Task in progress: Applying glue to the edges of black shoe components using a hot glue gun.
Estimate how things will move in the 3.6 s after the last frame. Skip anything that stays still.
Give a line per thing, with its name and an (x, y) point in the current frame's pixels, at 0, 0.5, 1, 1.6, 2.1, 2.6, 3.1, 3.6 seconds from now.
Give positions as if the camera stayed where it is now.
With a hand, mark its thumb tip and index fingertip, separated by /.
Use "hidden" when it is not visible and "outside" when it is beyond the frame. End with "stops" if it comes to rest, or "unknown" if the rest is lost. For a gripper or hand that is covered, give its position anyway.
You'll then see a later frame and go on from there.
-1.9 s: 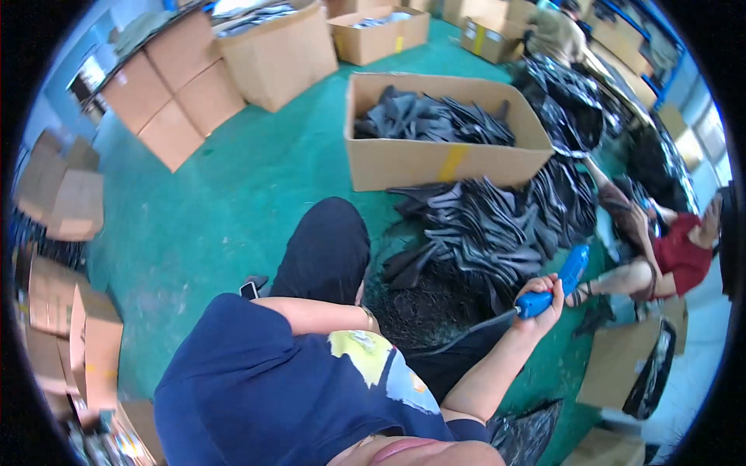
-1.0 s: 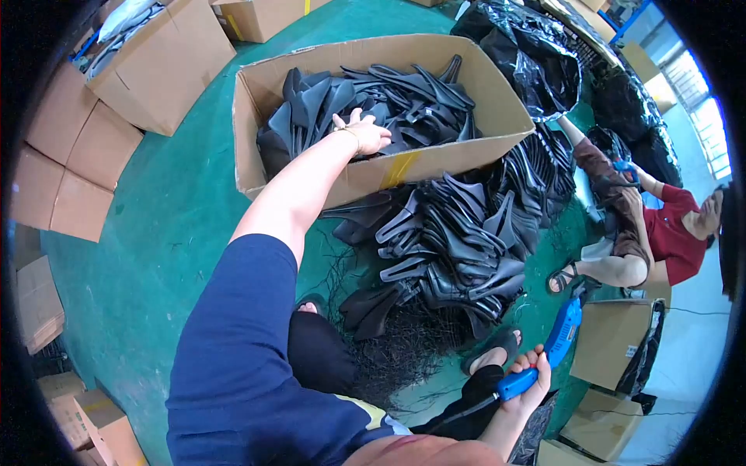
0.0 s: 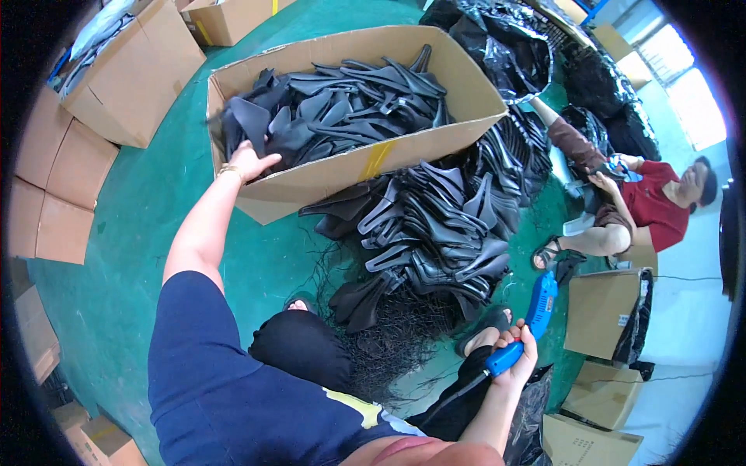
blue corded electric hand tool: (533, 324) (529, 333) (523, 335) (524, 336) (522, 340) (522, 340) (525, 344) (532, 345)
left hand: (285, 161)/(268, 144) (291, 187)/(287, 163) (327, 319)/(321, 296) (321, 303)/(313, 280) (311, 299)/(303, 277) (305, 295)/(288, 272) (329, 324)/(315, 303) (363, 374)/(355, 364)
right hand: (528, 328)/(522, 321) (522, 330)/(517, 325) (520, 335)/(514, 326) (522, 335)/(514, 330) (520, 338)/(511, 335) (518, 339)/(511, 332) (521, 343)/(515, 337) (529, 345)/(523, 336)

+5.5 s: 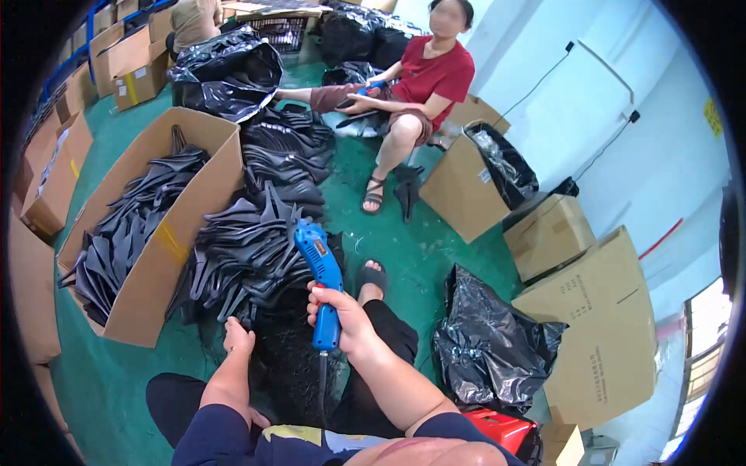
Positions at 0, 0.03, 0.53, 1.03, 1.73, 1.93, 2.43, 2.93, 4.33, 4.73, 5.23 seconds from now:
blue corded electric hand tool: (325, 277) (328, 274) (325, 271) (291, 295) (305, 274) (292, 281) (292, 284) (283, 320) (270, 307) (273, 340) (271, 336)
black V-shaped shoe component: hidden hidden (249, 319) (235, 285) (254, 245) (226, 260) (219, 281) (156, 259) (194, 294) (179, 300) (198, 313)
left hand: (252, 331)/(237, 320) (252, 330)/(238, 318) (249, 338)/(238, 334) (227, 305)/(226, 284) (270, 306)/(258, 290) (257, 293)/(264, 290) (243, 294)/(266, 295) (165, 270)/(189, 259) (175, 277)/(193, 279) (165, 274)/(174, 294) (182, 282)/(197, 297)
right hand: (318, 287)/(313, 283) (319, 286)/(313, 282) (311, 278)/(308, 278) (282, 312)/(279, 305) (293, 294)/(298, 285) (287, 307)/(289, 294) (290, 311)/(285, 298) (288, 343)/(288, 338) (269, 330)/(269, 322) (282, 364)/(282, 358) (278, 360)/(281, 356)

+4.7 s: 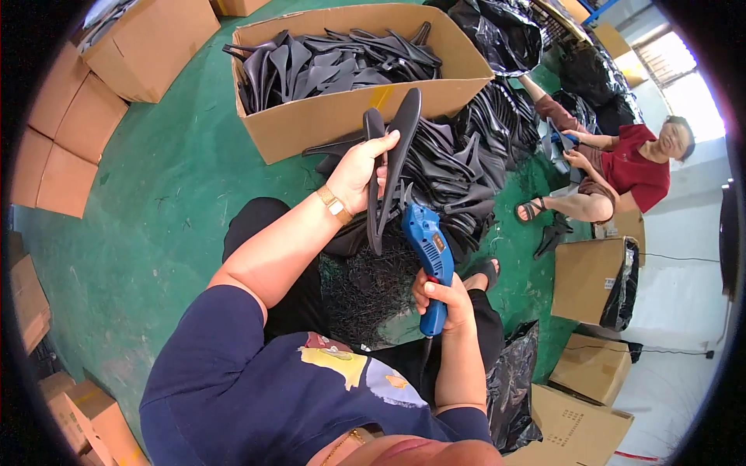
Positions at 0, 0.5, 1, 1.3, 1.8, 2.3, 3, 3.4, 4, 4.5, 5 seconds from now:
blue corded electric hand tool: (436, 262) (435, 258) (447, 252) (456, 250) (499, 244) (512, 239) (457, 246) (452, 242) (453, 253) (495, 234) (466, 252)
black V-shaped shoe component: (388, 163) (396, 188) (402, 213) (399, 221) (405, 233) (430, 220) (400, 159) (409, 161) (406, 130) (447, 183) (417, 141)
left hand: (396, 133)/(389, 155) (407, 154)/(409, 177) (411, 180)/(416, 201) (410, 194)/(423, 204) (423, 218)/(427, 219) (412, 271)/(441, 233) (420, 153)/(431, 165) (417, 158)/(436, 169) (420, 149)/(429, 147) (453, 239)/(470, 205) (417, 147)/(420, 123)
right hand: (430, 286)/(424, 280) (426, 280)/(423, 277) (436, 273)/(433, 270) (446, 271)/(443, 270) (486, 253)/(478, 243) (486, 246)/(492, 236) (444, 268)/(439, 264) (440, 267)/(435, 266) (441, 276)/(439, 276) (479, 248)/(471, 236) (456, 273)/(447, 267)

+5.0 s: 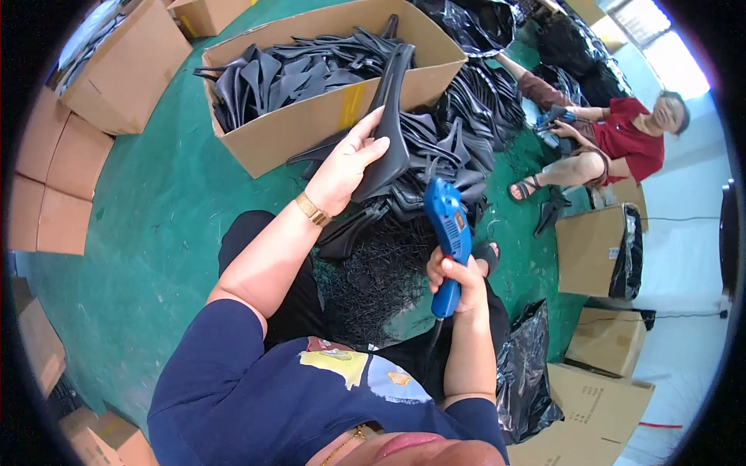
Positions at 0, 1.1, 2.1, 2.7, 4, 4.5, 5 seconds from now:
blue corded electric hand tool: (455, 240) (444, 234) (507, 217) (507, 216) (445, 227) (435, 242) (433, 244)
black V-shaped shoe component: (388, 134) (408, 181) (420, 210) (427, 171) (362, 147) (357, 104) (386, 113)
left hand: (388, 141)/(390, 115) (405, 184)/(418, 160) (406, 224)/(422, 200) (403, 213)/(418, 199) (393, 156)/(405, 162) (388, 142)/(397, 121) (397, 164)/(412, 136)
right hand: (446, 263)/(438, 258) (430, 257)/(429, 255) (497, 223)/(485, 216) (486, 221)/(489, 212) (430, 251)/(430, 251) (428, 269)/(422, 265) (425, 271)/(425, 271)

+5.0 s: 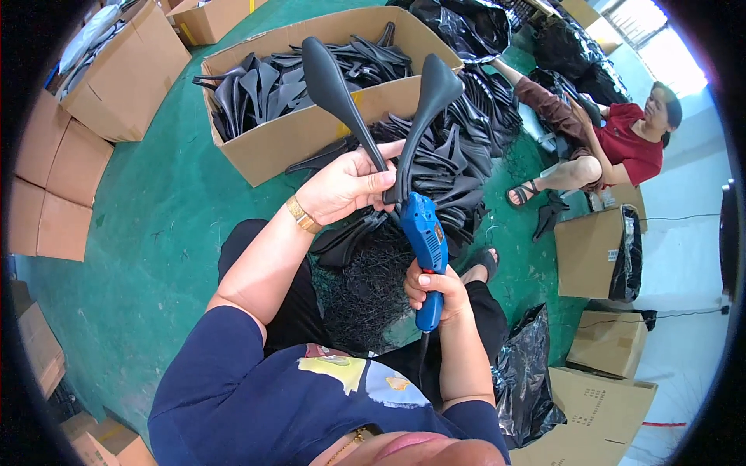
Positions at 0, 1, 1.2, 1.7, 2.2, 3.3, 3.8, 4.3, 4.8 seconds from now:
blue corded electric hand tool: (430, 252) (511, 219) (498, 219) (437, 254) (429, 249) (446, 246) (434, 250) (431, 256) (455, 224)
black V-shaped shoe component: (382, 122) (440, 214) (442, 235) (376, 185) (390, 203) (379, 187) (388, 185) (396, 169) (397, 172)
left hand: (394, 173)/(409, 145) (413, 276)/(432, 242) (417, 226)/(413, 190) (371, 150)/(383, 142) (379, 163)/(391, 159) (376, 148)/(397, 142) (385, 158)/(401, 164) (391, 168)/(403, 173) (417, 218)/(413, 208)
right hand: (423, 279)/(423, 279) (497, 227)/(490, 217) (475, 229)/(481, 220) (432, 279)/(424, 274) (421, 274)/(416, 270) (437, 265)/(431, 265) (425, 274)/(425, 275) (429, 283)/(424, 282) (438, 242)/(433, 234)

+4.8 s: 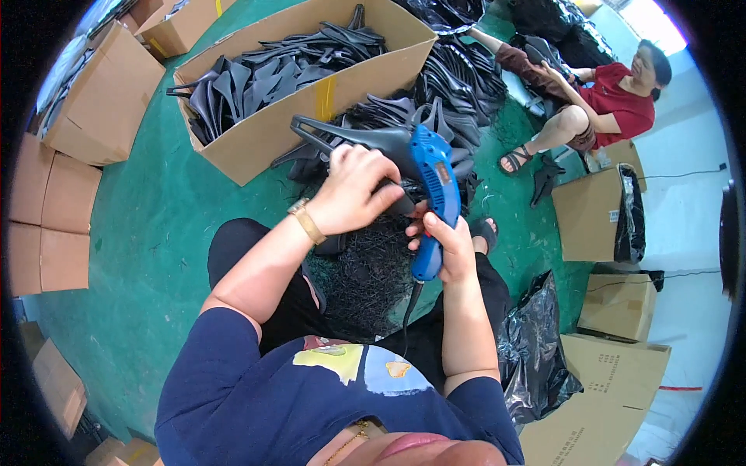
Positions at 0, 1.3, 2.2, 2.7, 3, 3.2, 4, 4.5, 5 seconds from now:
blue corded electric hand tool: (441, 196) (405, 234) (393, 229) (405, 221) (415, 211) (420, 208) (444, 199) (478, 205) (501, 217)
black V-shaped shoe component: (373, 149) (313, 120) (328, 120) (346, 139) (354, 155) (361, 159) (372, 174) hidden hidden
left hand: (399, 193)/(394, 184) (309, 108)/(334, 115) (319, 111)/(341, 101) (349, 133)/(365, 119) (358, 149)/(374, 128) (365, 161)/(381, 134) (359, 159)/(367, 135) (331, 137)/(328, 130) (351, 216)/(358, 194)
right hand: (425, 216)/(419, 208) (405, 259)/(399, 254) (393, 258)/(388, 254) (401, 248)/(397, 244) (409, 236)/(407, 237) (414, 231)/(411, 232) (426, 215)/(428, 210) (460, 214)/(455, 208) (490, 230)/(484, 222)

